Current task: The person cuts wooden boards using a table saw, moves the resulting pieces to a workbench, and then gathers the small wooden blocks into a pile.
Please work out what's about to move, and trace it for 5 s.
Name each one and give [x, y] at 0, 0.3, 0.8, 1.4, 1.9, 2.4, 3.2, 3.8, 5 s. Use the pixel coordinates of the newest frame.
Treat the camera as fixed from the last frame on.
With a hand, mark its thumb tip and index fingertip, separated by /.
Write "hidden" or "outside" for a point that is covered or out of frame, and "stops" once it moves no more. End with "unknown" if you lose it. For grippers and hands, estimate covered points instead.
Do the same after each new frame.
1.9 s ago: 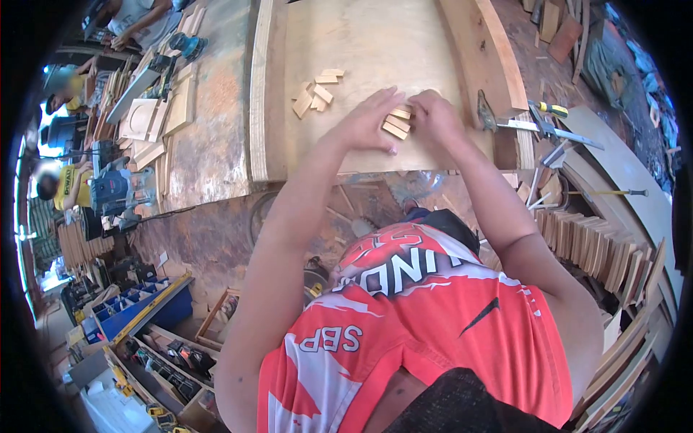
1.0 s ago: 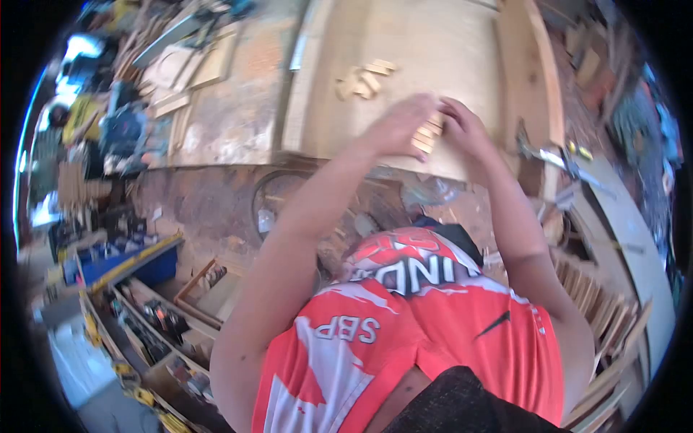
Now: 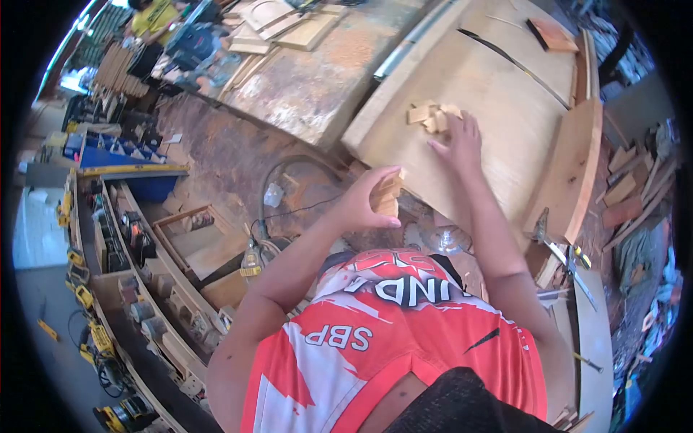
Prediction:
row of small wooden blocks: [388, 195] [271, 211] [211, 224] [218, 179] [235, 133] [237, 123] [217, 124] [175, 142] [139, 120]
loose bunch of small wooden blocks: [432, 117] [422, 114] [440, 129] [425, 126] [421, 127] [467, 131] [340, 81] [238, 94] [239, 66]
left hand: [395, 225]/[394, 164] [276, 233]/[265, 189] [207, 236]/[208, 210] [214, 187]/[220, 163] [225, 140]/[239, 116] [227, 129]/[242, 107] [203, 129]/[221, 110] [160, 145]/[178, 128] [126, 124]/[137, 110]
right hand: [438, 139]/[452, 111] [409, 122]/[419, 97] [420, 129]/[441, 112] [419, 125]/[437, 112] [413, 131]/[425, 112] [493, 124]/[483, 113] [348, 57]/[326, 47] [230, 72]/[222, 76] [242, 45]/[228, 50]

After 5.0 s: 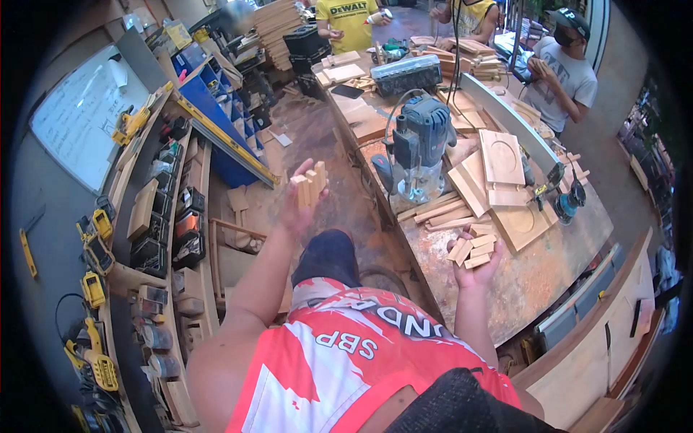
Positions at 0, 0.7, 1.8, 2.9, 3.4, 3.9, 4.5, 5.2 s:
row of small wooden blocks: [310, 185] [323, 121] [365, 77] [358, 71] hidden hidden hidden hidden
loose bunch of small wooden blocks: [473, 248] [459, 192] [348, 95] [363, 84] stops
bundle of long wooden strips: [442, 212] [442, 212] [442, 212] [442, 212] [442, 212] [449, 203] [453, 215] [390, 141]
left hand: [289, 179]/[310, 159] [307, 114]/[328, 107] [362, 81]/[367, 72] [356, 65]/[362, 64] [370, 105]/[379, 100] [362, 134]/[378, 134] [339, 142]/[355, 139] [313, 118]/[323, 115]
right hand: [500, 238]/[480, 221] [482, 182]/[465, 159] [359, 80]/[355, 80] [335, 66]/[349, 61] [467, 211]/[477, 214] [438, 201]/[468, 209] [435, 230]/[466, 225] [368, 142]/[410, 152]

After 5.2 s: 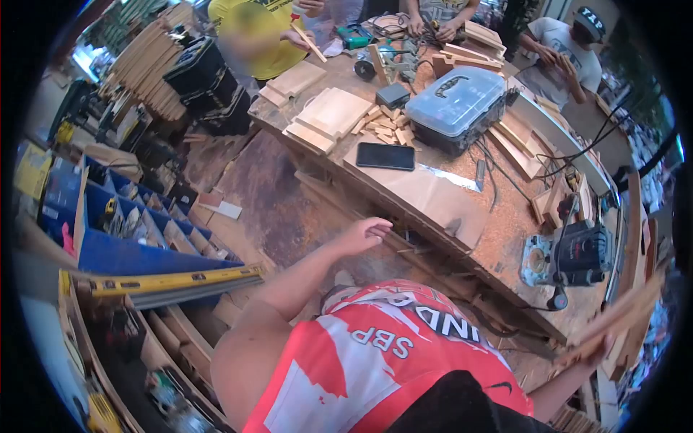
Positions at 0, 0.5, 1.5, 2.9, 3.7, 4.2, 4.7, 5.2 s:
bundle of long wooden strips: [612, 319] [358, 111] [334, 66] [317, 63] [354, 79] stops
left hand: [378, 239]/[390, 225] [272, 248]/[274, 235] [242, 226]/[243, 222] [327, 226]/[342, 235] [359, 76]/[367, 72] [362, 77]/[370, 74] [353, 82]/[358, 79] [383, 110]/[387, 107]
right hand: [605, 332]/[606, 305] [361, 110]/[365, 110] [350, 81]/[357, 75] [326, 217]/[329, 219] [397, 316]/[397, 319] [394, 301]/[395, 300] [399, 294]/[402, 296] [408, 311]/[411, 311]

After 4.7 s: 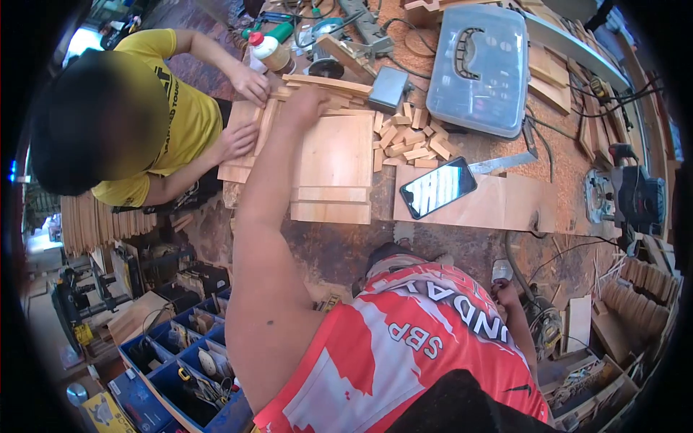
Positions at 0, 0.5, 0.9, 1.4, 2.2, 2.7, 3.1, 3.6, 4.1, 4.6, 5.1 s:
left hand: [325, 100]/[328, 91] [429, 156]/[432, 149] [544, 275]/[554, 271] [574, 277]/[584, 270] [570, 228]/[570, 219] [567, 268]/[568, 259] [527, 292]/[524, 283] [547, 270]/[542, 258] [539, 285]/[533, 277] [532, 282]/[528, 266] [537, 281]/[532, 270]
right hand: [492, 282]/[493, 280] [505, 290]/[505, 286] [533, 299]/[533, 297] [563, 296]/[560, 297] [630, 211]/[635, 205] [633, 167]/[636, 156] [627, 154]/[629, 140] [631, 155]/[629, 144] [632, 162]/[631, 151] [623, 209]/[626, 195] [622, 204]/[624, 191]

